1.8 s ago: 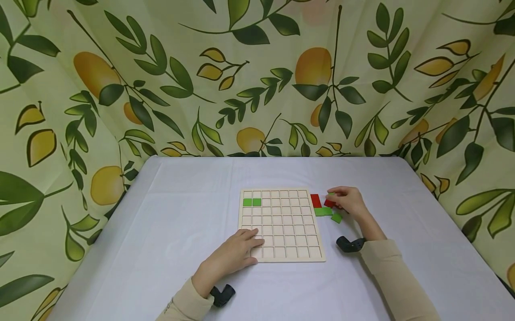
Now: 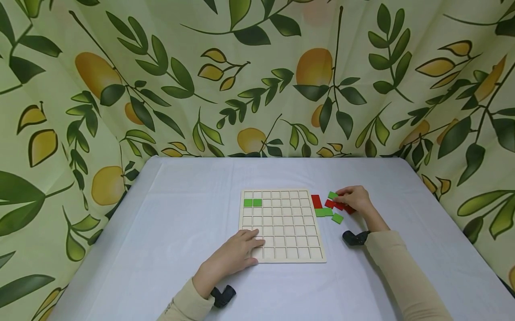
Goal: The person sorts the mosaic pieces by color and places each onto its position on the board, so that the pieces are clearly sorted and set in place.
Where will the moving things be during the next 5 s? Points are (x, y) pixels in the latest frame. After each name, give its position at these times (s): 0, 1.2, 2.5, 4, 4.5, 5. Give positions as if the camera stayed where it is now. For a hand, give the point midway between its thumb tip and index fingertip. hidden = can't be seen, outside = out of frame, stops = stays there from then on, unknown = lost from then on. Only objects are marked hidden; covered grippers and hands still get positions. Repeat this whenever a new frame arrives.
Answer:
green square mosaic tile: (332, 195) (329, 196) (319, 199) (304, 199) (299, 199) (295, 199)
right hand: (340, 197) (338, 197) (326, 200) (310, 201) (304, 201) (300, 202)

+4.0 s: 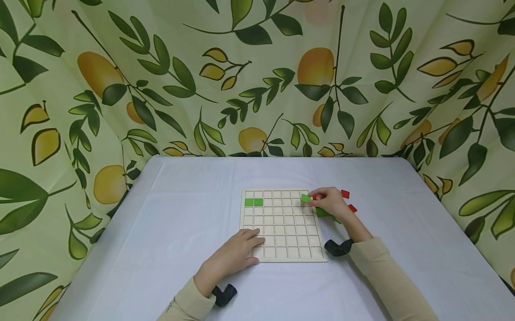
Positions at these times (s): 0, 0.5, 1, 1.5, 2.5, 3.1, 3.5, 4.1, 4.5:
green square mosaic tile: (305, 199) (300, 199) (296, 199) (290, 199) (281, 199) (275, 199) (273, 199) stops
right hand: (311, 200) (305, 201) (302, 201) (296, 201) (285, 201) (280, 202) (277, 201) (274, 201) (273, 202)

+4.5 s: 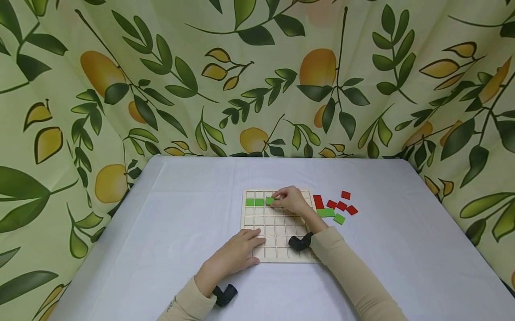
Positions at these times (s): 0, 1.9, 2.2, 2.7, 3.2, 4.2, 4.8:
right hand: (274, 203) (273, 203) (274, 204) (276, 205) (278, 207) (291, 209) (298, 210)

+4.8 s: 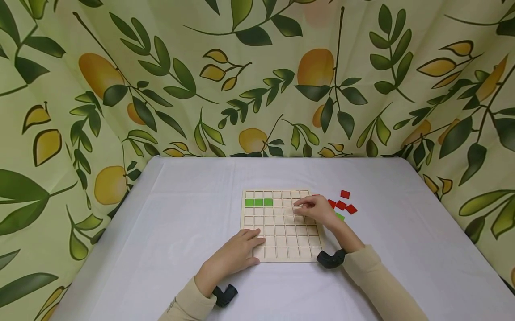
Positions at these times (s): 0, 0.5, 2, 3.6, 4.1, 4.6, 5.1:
right hand: (297, 210) (305, 211) (327, 219) (346, 221) stops

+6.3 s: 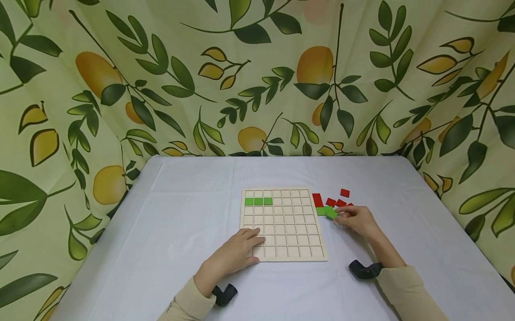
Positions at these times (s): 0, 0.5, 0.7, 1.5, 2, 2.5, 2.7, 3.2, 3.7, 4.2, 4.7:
green square mosaic tile: (332, 215) (327, 213) (326, 212) (320, 209) (317, 206) (313, 203) (312, 202) (307, 201) (302, 202) (296, 201) (292, 202)
right hand: (340, 217) (334, 216) (333, 215) (327, 211) (325, 209) (320, 206) (319, 205) (314, 203) (309, 203) (304, 203) (299, 203)

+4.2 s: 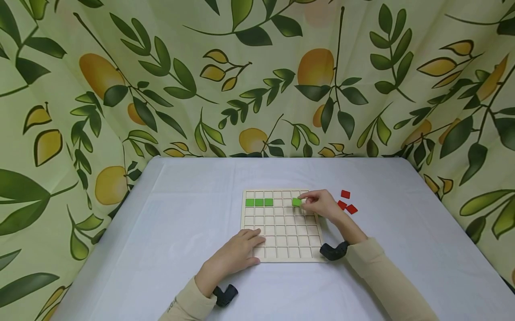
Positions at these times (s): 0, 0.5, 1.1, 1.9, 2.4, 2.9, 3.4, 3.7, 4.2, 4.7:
green square mosaic tile: (297, 202) (293, 203) (288, 203) (285, 202) (282, 202) stops
right hand: (304, 204) (300, 204) (294, 204) (290, 204) (288, 203) stops

